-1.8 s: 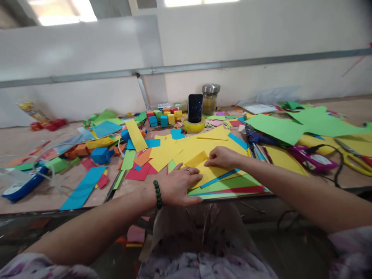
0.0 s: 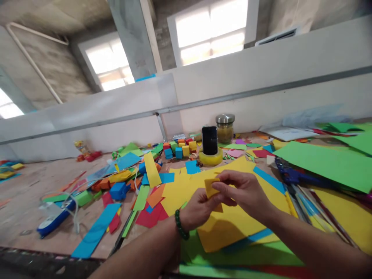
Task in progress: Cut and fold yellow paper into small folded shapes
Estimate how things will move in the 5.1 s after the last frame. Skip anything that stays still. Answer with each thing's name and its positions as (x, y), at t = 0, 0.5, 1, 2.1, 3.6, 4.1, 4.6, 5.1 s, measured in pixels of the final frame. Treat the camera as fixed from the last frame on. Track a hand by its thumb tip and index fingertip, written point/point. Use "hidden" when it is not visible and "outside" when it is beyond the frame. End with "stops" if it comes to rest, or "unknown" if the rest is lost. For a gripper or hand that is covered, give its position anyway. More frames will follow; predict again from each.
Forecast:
small folded yellow paper strip: (213, 193) (217, 193) (217, 196) (217, 205) (221, 210) (220, 207) stops
left hand: (226, 193)/(230, 207) (214, 187)/(212, 192) (212, 188)/(210, 194) (212, 198)/(217, 196) (209, 214)/(216, 213) (214, 220)/(213, 217) (202, 238)/(216, 225) (207, 246)/(221, 230)
right hand: (213, 181)/(217, 185) (217, 185)/(221, 188) (217, 186)/(222, 190) (220, 195)/(223, 193) (223, 194)/(227, 196) (218, 197)/(229, 200) (218, 196)/(227, 196) (218, 196)/(227, 196)

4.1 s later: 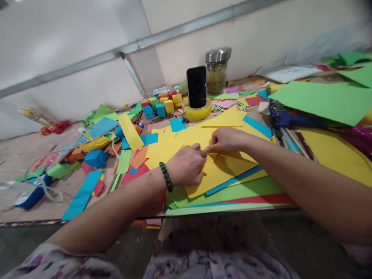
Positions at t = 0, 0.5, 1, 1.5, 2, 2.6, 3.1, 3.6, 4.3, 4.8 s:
small folded yellow paper strip: (207, 159) (205, 159) (205, 159) (205, 160) (202, 160) (206, 156) (208, 144) (204, 142) (204, 138) (200, 143)
left hand: (200, 171)/(200, 168) (189, 186)/(203, 174) (193, 192)/(207, 178) (195, 193)/(206, 183) (199, 188)/(206, 183) (211, 174)/(207, 169) (200, 165)/(203, 152) (205, 147)/(200, 151) (202, 148)/(203, 135) (200, 144)/(201, 148)
right hand: (206, 150)/(217, 151) (205, 149)/(215, 148) (206, 149)/(215, 147) (205, 151)/(215, 149) (200, 153)/(209, 152) (201, 148)/(211, 149) (205, 133)/(217, 138) (209, 138)/(209, 132) (212, 136)/(212, 130) (204, 142)/(210, 146)

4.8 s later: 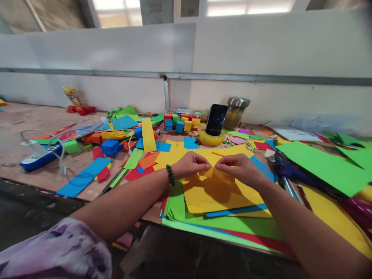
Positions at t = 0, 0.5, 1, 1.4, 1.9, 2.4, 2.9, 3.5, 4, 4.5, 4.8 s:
small folded yellow paper strip: (210, 165) (213, 158) (214, 156) (216, 162) (211, 158) (216, 157) (210, 160) (208, 163) (205, 168) (207, 166) (202, 164)
left hand: (210, 167)/(209, 170) (206, 157)/(199, 161) (202, 152)/(204, 141) (213, 165)/(215, 165) (216, 154)/(210, 163) (222, 167)/(218, 163) (215, 162)/(213, 162) (215, 161)/(212, 163) (211, 160)/(207, 166) (207, 166)/(210, 160) (206, 164)/(205, 158)
right hand: (215, 165)/(218, 171) (225, 153)/(224, 151) (227, 157)/(229, 149) (223, 153)/(224, 152) (217, 159)/(218, 151) (221, 159)/(219, 151) (221, 155)/(223, 147) (213, 159)/(220, 158) (214, 169)/(212, 156) (222, 163)/(218, 166) (206, 177)/(196, 162)

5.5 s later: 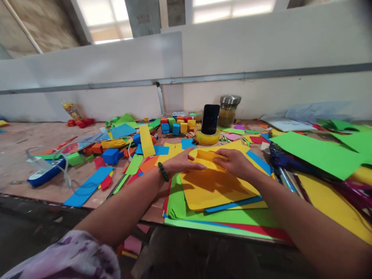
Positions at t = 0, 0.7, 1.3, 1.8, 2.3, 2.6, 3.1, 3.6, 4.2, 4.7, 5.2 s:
small folded yellow paper strip: (206, 160) (208, 169) (205, 167) (207, 169) (207, 168) (208, 168) (202, 166) (203, 163) (201, 168) (191, 166) (200, 165)
left hand: (204, 168)/(201, 154) (197, 171)/(203, 159) (204, 177)/(201, 179) (191, 179)/(190, 184) (191, 177)/(190, 183) (189, 175)/(192, 181) (200, 175)/(202, 156) (190, 164)/(197, 151) (195, 163)/(197, 155) (196, 160)/(196, 151) (194, 152)/(189, 139)
right hand: (213, 158)/(212, 160) (216, 170)/(216, 168) (212, 178)/(215, 183) (230, 178)/(219, 180) (228, 178)/(220, 181) (233, 174)/(228, 179) (208, 172)/(207, 172) (215, 163)/(213, 169) (215, 168)/(206, 174) (214, 169)/(198, 167) (217, 170)/(211, 172)

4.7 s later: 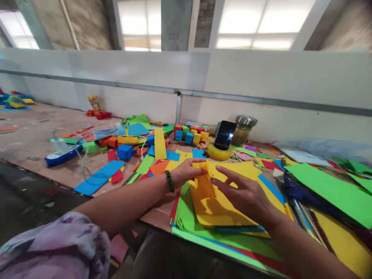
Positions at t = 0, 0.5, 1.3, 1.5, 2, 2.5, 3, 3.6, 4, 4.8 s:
small folded yellow paper strip: (204, 178) (213, 179) (222, 171) (221, 168) (221, 169) (221, 168) (222, 166) (220, 165) (220, 170) (221, 166)
left hand: (210, 173)/(210, 164) (210, 165)/(205, 151) (215, 188)/(219, 181) (218, 178)/(219, 175) (219, 173)/(218, 167) (219, 171)/(217, 169) (217, 167)/(215, 170) (217, 168)/(212, 152) (217, 169)/(213, 168) (218, 167)/(223, 166)
right hand: (228, 186)/(213, 181) (231, 188)/(225, 189) (230, 183)/(222, 182) (229, 178)/(227, 175) (227, 173)/(224, 170) (228, 172)/(224, 169) (226, 172)/(227, 172) (227, 170)/(233, 160) (226, 172)/(224, 170) (231, 172)/(228, 170)

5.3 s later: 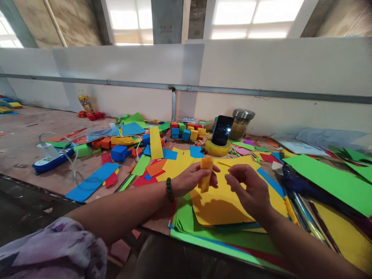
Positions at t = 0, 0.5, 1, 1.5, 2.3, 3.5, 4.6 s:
small folded yellow paper strip: (205, 174) (216, 186) (219, 190) (220, 187) (221, 188) (221, 187) (216, 189)
left hand: (217, 170)/(219, 174) (221, 179)/(226, 185) (219, 187)/(223, 194) (217, 184)/(225, 183) (215, 187)/(225, 191) (217, 184)/(217, 194) (217, 186)/(214, 192)
right hand: (224, 178)/(224, 171) (223, 182)/(223, 182) (222, 186)/(221, 183) (223, 184)/(221, 179) (222, 185)/(224, 184) (224, 182)/(220, 179) (221, 183)/(218, 181)

